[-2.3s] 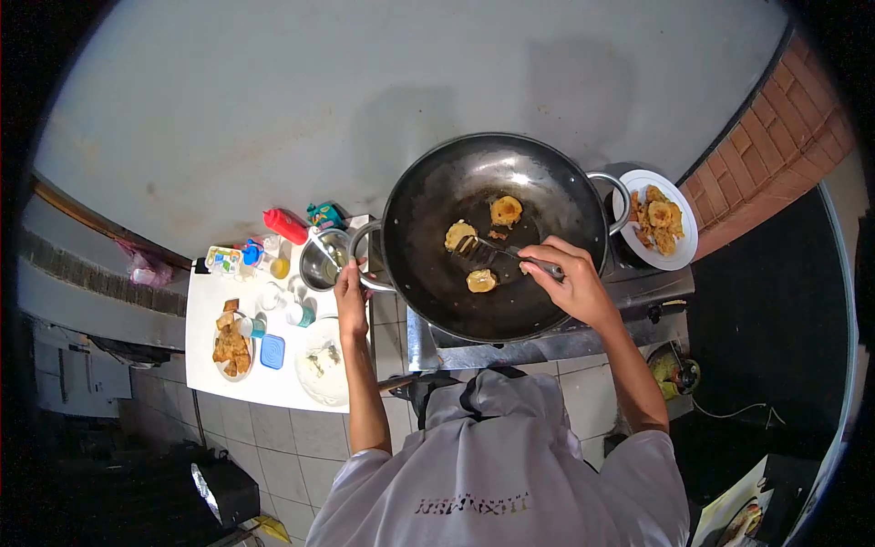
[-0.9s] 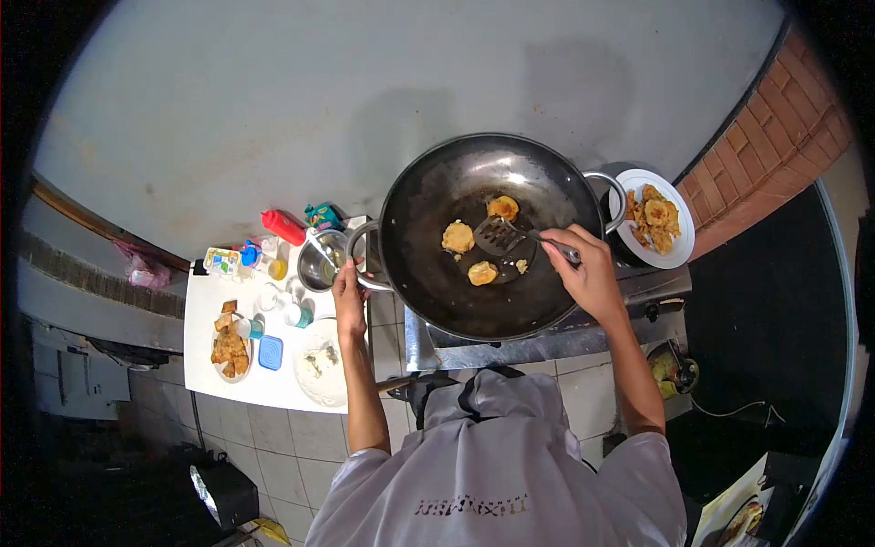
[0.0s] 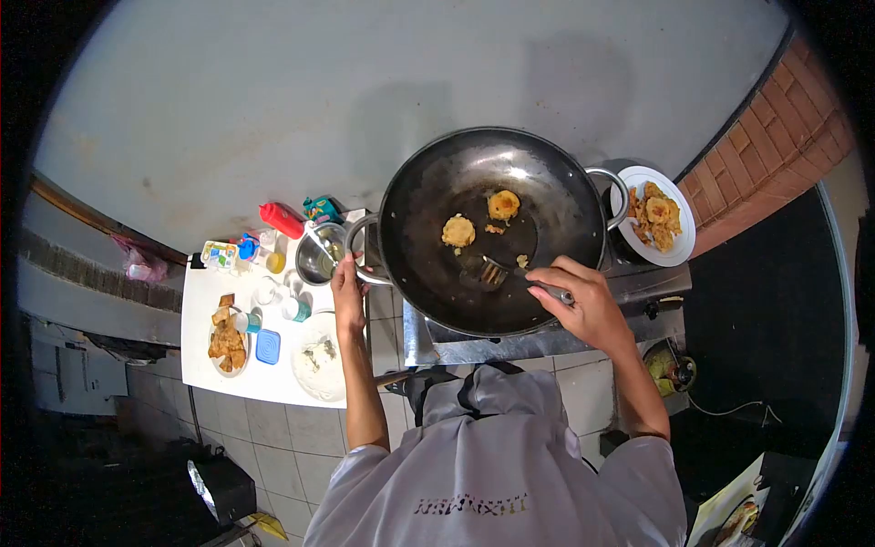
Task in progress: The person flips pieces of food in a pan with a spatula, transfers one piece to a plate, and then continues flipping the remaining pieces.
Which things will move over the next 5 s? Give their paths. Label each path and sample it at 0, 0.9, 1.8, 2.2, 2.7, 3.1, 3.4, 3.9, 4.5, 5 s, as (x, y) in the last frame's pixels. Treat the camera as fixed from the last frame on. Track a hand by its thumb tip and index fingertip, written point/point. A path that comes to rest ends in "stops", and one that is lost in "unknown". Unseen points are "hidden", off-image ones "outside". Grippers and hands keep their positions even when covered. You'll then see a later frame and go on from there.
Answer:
slotted metal spatula: (522, 280) (524, 244) (527, 284) (521, 290) (595, 259) (703, 239) (724, 247) (717, 235) (712, 202) (544, 228)
small golden fritter: (491, 273) (493, 270) (470, 318) (469, 304) (537, 259) (667, 222) (695, 231) (679, 236) stops
right hand: (538, 288)/(537, 272) (546, 247)/(545, 234) (573, 248)/(563, 266) (568, 258)/(557, 273) (655, 241)/(643, 252) (746, 239)/(734, 242) (756, 244)/(745, 253) (735, 222)/(735, 236) (762, 223)/(747, 221) (568, 247)/(559, 227)

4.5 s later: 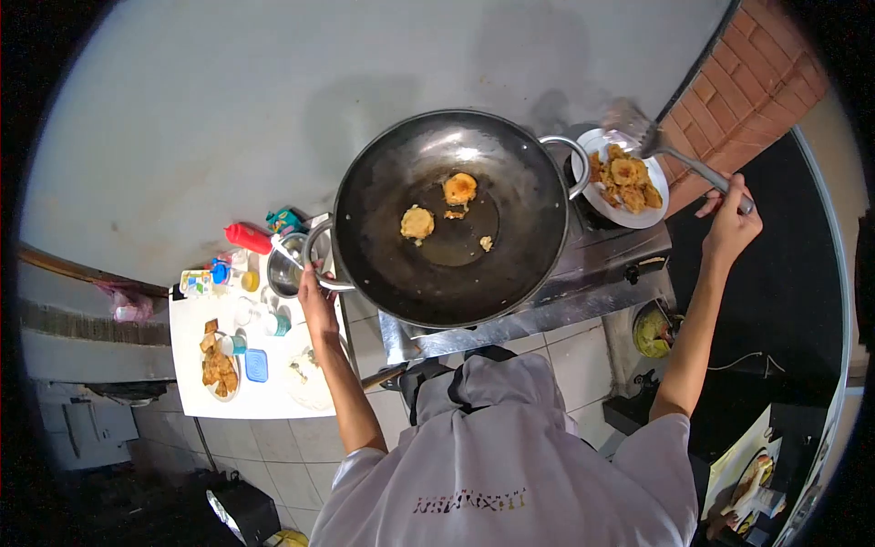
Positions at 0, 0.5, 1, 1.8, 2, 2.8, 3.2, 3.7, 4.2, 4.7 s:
slotted metal spatula: (678, 156) (493, 210) (456, 204) (472, 204) (485, 221) (497, 249) (494, 247) (504, 236) (468, 216) (440, 229)
pale fritter crumb: (485, 243) (485, 243) (485, 243) (485, 243) (485, 243) (465, 302) (427, 265) (426, 262) (412, 256) (397, 262)
browned fritter crumb: (453, 215) (453, 215) (453, 215) (457, 222) (466, 235) (455, 294) (447, 282) (436, 267) (421, 251) (403, 255)
right hand: (737, 173)/(719, 172) (520, 226)/(508, 206) (472, 222)/(459, 207) (492, 221)/(478, 207) (510, 235)/(494, 221) (522, 223)/(524, 222) (528, 210)/(524, 219) (507, 176)/(527, 198) (479, 175)/(491, 189) (442, 205)/(456, 205)

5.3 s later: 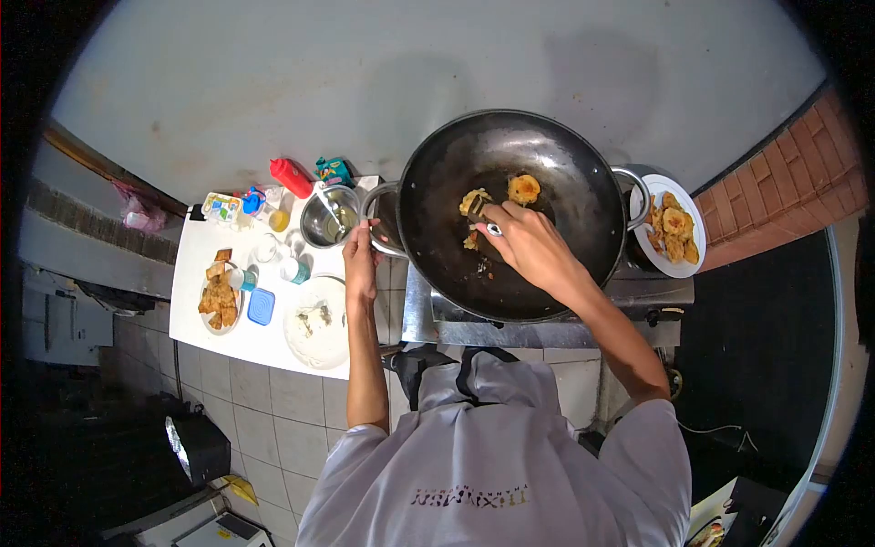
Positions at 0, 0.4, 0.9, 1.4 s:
slotted metal spatula: (484, 220) (478, 228) (515, 231) (495, 227)
pale fritter crumb: (469, 243) (469, 243) (478, 268) (432, 257)
browned fritter crumb: (473, 237) (479, 255) (486, 277) (438, 268)
right hand: (486, 226)/(491, 214) (472, 237)/(473, 219) (531, 197)/(534, 204) (532, 171)/(525, 192)

